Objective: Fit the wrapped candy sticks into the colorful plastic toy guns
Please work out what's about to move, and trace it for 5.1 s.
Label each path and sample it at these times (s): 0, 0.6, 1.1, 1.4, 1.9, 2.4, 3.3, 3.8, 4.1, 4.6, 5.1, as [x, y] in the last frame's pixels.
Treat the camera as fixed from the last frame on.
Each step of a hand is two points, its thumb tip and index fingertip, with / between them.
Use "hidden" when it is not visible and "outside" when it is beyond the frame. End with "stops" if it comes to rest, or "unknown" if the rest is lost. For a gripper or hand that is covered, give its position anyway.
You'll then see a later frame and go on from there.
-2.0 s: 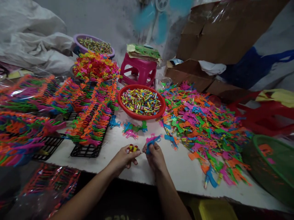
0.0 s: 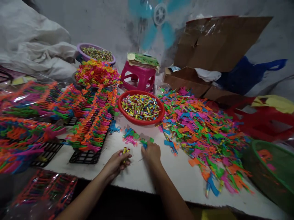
green and blue toy gun: [146, 142] [140, 152] [142, 148] [142, 147] [144, 148] [172, 132] hidden hidden hidden hidden hidden
pink toy gun: [130, 140] [130, 140] [130, 140] [130, 140] [130, 140] [130, 140] [136, 149] [139, 149] [142, 155] [146, 162] [141, 148]
green and blue toy gun: [131, 133] [131, 133] [131, 133] [131, 133] [131, 133] [131, 133] [135, 140] [137, 143] [136, 148] [136, 151] [151, 138]
bunch of wrapped candy sticks: [125, 151] [128, 151] [131, 154] [130, 156] [132, 155] [122, 149] [120, 146] [126, 151] [130, 153] [132, 158] [130, 151]
left hand: [131, 152]/[129, 152] [133, 153]/[131, 151] [137, 155]/[137, 153] [136, 156]/[135, 155] [137, 156]/[138, 155] [128, 150]/[128, 147] [125, 146]/[125, 145] unknown
right hand: [142, 146]/[146, 144] [140, 153]/[143, 151] [141, 145]/[139, 148] [139, 146]/[139, 148] [141, 146]/[141, 149] unknown

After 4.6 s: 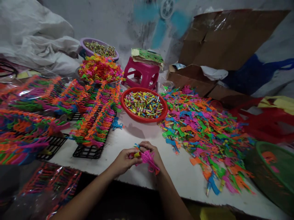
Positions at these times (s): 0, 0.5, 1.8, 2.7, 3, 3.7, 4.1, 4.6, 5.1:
pink toy gun: [149, 159] [144, 145] hidden hidden hidden hidden hidden hidden hidden
green and blue toy gun: [138, 149] [154, 136] [154, 136] [148, 145] [146, 146] hidden hidden hidden hidden
blue toy gun: [117, 125] [117, 125] [117, 125] [117, 125] [117, 125] [116, 124] [140, 139] [142, 143] [142, 143]
bunch of wrapped candy sticks: [135, 155] [132, 148] hidden [138, 148] [138, 149] hidden hidden hidden hidden
left hand: [143, 158]/[142, 158] [140, 148]/[138, 149] [132, 149]/[131, 143] [141, 150]/[142, 145] [140, 150]/[143, 146] [128, 135]/[127, 127] [144, 151]/[144, 140] [137, 152]/[140, 146] [136, 150]/[140, 147]
right hand: [141, 147]/[139, 145] [142, 149]/[137, 148] [174, 133]/[174, 133] [149, 143]/[148, 149] [147, 144]/[146, 150] unknown

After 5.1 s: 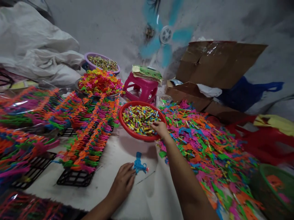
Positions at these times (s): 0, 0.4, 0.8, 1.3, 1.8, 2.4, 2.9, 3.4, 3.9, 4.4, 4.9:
blue toy gun: [139, 164] [139, 164] [139, 164] [139, 164] [139, 164] [139, 164] [139, 167] [138, 173] [154, 170] [146, 166] [188, 135]
bunch of wrapped candy sticks: [153, 125] [149, 147] [133, 166] [131, 165] [124, 174] [123, 169] [122, 168] [124, 168] [123, 170] [128, 178] [122, 166]
left hand: [133, 175]/[137, 171] [136, 170]/[137, 160] [134, 160]/[140, 159] [127, 156]/[130, 157] [132, 180]/[134, 178] [132, 175]/[132, 171] [132, 171]/[130, 167] [135, 173]/[132, 174] [134, 173]/[133, 174] [139, 180]/[140, 174] [131, 166]/[129, 163]
right hand: [151, 125]/[151, 126] [151, 141]/[149, 142] [137, 165]/[135, 162] [137, 162]/[134, 161] [136, 165]/[136, 165] [146, 155]/[145, 154] [138, 171]/[139, 171] [144, 178]/[144, 176] [148, 173]/[146, 178] [144, 170]/[142, 173] [193, 138]/[187, 139]

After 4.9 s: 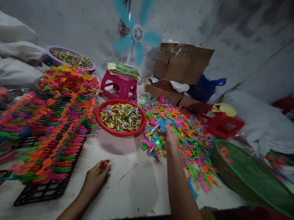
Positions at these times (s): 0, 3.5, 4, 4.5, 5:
bunch of wrapped candy sticks: [102, 167] [137, 186] [138, 196] outside [97, 194]
green plastic basket: [248, 176] [204, 124] [287, 182] [253, 184] [253, 184]
left hand: [111, 165]/[110, 162] [139, 192]/[139, 194] [141, 197]/[146, 192] [108, 218]/[112, 207] [103, 192]/[106, 186]
right hand: [165, 127]/[162, 129] [199, 169]/[199, 167] [281, 189]/[278, 187] [188, 163]/[185, 162] [149, 165]/[154, 161]

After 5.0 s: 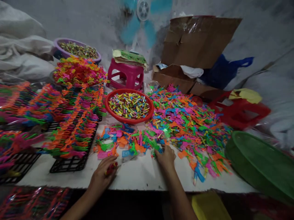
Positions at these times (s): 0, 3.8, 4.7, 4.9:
bunch of wrapped candy sticks: [111, 169] [118, 163] [119, 165] [122, 166]
left hand: [116, 168]/[118, 163] [126, 163]/[123, 162] [130, 163]/[127, 161] [130, 165]/[129, 163]
right hand: [156, 149]/[162, 146] [164, 131]/[166, 131] [133, 158]/[134, 162] [134, 161]/[132, 163]

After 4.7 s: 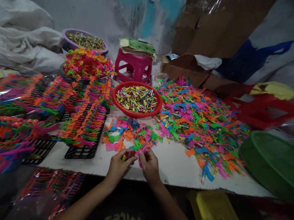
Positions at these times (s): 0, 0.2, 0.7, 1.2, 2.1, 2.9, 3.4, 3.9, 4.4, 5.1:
bunch of wrapped candy sticks: [127, 156] [129, 157] [132, 161] [128, 157] [130, 155] [130, 158] [126, 153] [127, 152] [129, 150] [134, 152]
pink toy gun: [144, 151] [144, 155] [145, 159] [193, 139] hidden hidden hidden hidden hidden hidden
green toy gun: [138, 145] [138, 145] [138, 145] [138, 145] [145, 149] [142, 148] hidden hidden hidden hidden
left hand: [138, 156]/[135, 154] [138, 158]/[136, 156] [140, 160]/[139, 158] [138, 155]/[137, 153] [139, 152]/[139, 148] [138, 158]/[138, 154] [133, 152]/[132, 146] [131, 154]/[131, 148] [132, 151]/[132, 148] [136, 153]/[137, 148]
right hand: [141, 151]/[141, 155] [141, 154]/[140, 156] [144, 157]/[142, 158] [193, 137]/[193, 135] [148, 149]/[147, 154] [143, 153]/[142, 154] [195, 115]/[190, 112] [151, 130]/[147, 128] [146, 139]/[144, 136] [144, 143]/[143, 147]

